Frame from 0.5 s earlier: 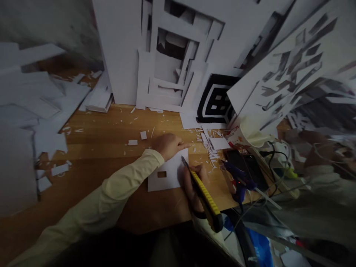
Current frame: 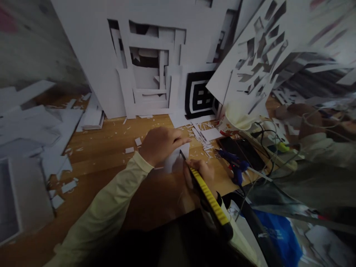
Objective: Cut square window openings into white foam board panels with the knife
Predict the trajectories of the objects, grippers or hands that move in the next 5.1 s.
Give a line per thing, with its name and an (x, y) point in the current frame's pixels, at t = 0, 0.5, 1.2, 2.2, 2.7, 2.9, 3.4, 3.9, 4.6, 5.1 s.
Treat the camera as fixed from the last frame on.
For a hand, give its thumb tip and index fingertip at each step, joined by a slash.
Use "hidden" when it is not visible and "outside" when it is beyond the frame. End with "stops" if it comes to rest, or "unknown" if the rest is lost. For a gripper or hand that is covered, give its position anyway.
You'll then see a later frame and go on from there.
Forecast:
yellow and black utility knife: (207, 195) (204, 197) (200, 200) (202, 193) (201, 204) (197, 199) (242, 231) (242, 200) (262, 236) (245, 228)
white foam panel with square windows: (173, 157) (175, 161) (174, 163) (169, 164) (173, 166) (170, 166) (164, 151) (199, 183) (182, 183) (177, 184)
left hand: (191, 139)/(174, 147) (194, 147)/(178, 148) (195, 148)/(179, 148) (177, 155)/(171, 155) (177, 159)/(171, 162) (179, 157)/(173, 157) (168, 139)/(163, 141) (205, 170)/(191, 172) (193, 168)/(179, 170) (188, 168)/(174, 172)

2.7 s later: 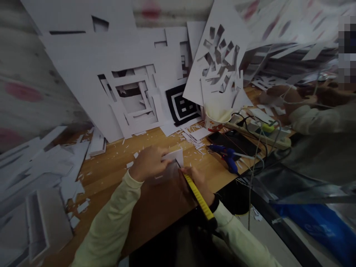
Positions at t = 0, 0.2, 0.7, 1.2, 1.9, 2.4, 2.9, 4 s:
yellow and black utility knife: (197, 195) (194, 192) (225, 203) (217, 176) (228, 197) (215, 194) (205, 194) hidden
white foam panel with square windows: (165, 167) (163, 167) (156, 156) (180, 171) (169, 175) (164, 176) (159, 176) (152, 157)
left hand: (168, 160)/(163, 163) (169, 158)/(165, 160) (156, 145)/(153, 148) (181, 158)/(174, 164) (174, 161)/(166, 166) (171, 161)/(161, 168) (167, 162)/(158, 166) (153, 150)/(151, 149)
right hand: (181, 174)/(180, 176) (179, 175)/(178, 175) (197, 173)/(197, 178) (204, 143)/(200, 142) (197, 168)/(200, 168) (188, 173)/(188, 174) (181, 174)/(180, 173) unknown

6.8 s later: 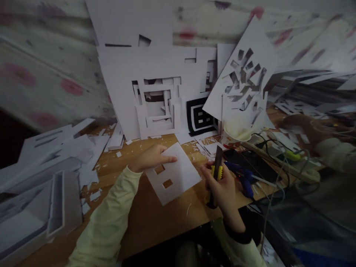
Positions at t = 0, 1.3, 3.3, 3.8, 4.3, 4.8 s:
yellow and black utility knife: (215, 176) (208, 172) hidden hidden (227, 177) (226, 184)
white foam panel with square windows: (173, 173) (185, 157) (210, 185) (190, 164) (189, 162) (196, 172)
left hand: (179, 160)/(172, 162) (178, 144)/(175, 143) (192, 201)/(197, 199) (183, 178)/(193, 178) (182, 149)/(179, 145) (189, 157)/(185, 153)
right hand: (200, 164)/(206, 165) (201, 167)/(198, 168) unknown

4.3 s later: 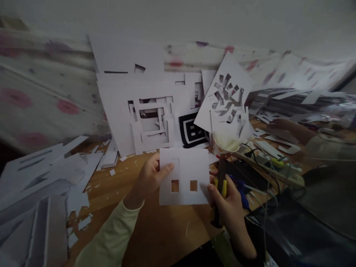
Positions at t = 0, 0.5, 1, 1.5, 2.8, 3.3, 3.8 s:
yellow and black utility knife: (221, 189) (221, 196) (223, 195) (225, 201) (224, 205) (224, 202) (241, 205)
white foam panel with square windows: (184, 177) (192, 186) (192, 185) (193, 188) (193, 191) (194, 194) (206, 195)
left hand: (177, 164)/(174, 161) (184, 171)/(180, 168) (185, 171)/(183, 168) (184, 172)/(182, 168) (171, 163)/(176, 172) (187, 181)/(178, 179) (190, 172)/(189, 168)
right hand: (205, 183)/(208, 176) (202, 188)/(206, 182) (201, 188)/(204, 184) (202, 191)/(208, 185) (204, 194)/(206, 185) (208, 194)/(206, 191) (224, 194)/(220, 192)

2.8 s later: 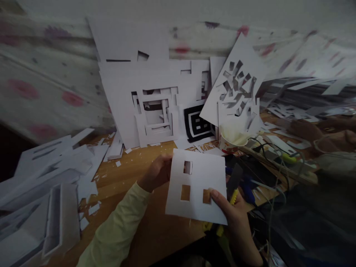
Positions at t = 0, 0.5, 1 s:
yellow and black utility knife: (230, 199) (230, 196) (248, 200)
white foam panel with square windows: (197, 185) (199, 187) (211, 188)
left hand: (175, 155)/(181, 165) (192, 174)/(183, 172) (195, 165)/(194, 161)
right hand: (210, 187)/(212, 179) (213, 188)/(211, 185) (231, 188)/(225, 186)

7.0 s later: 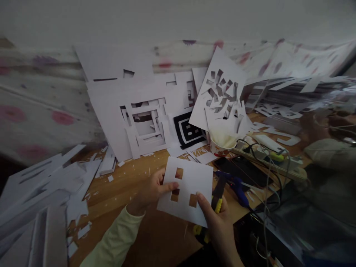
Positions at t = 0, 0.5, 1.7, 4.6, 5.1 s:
yellow and black utility knife: (215, 206) (219, 207) (229, 218) hidden hidden
white foam panel with square windows: (187, 190) (189, 192) (193, 195) hidden hidden
left hand: (182, 185)/(177, 177) (182, 197)/(179, 193) (178, 195)/(179, 183) (63, 218)/(63, 197) outside
right hand: (197, 193)/(201, 190) (202, 195)/(205, 192) (204, 202)/(210, 199) unknown

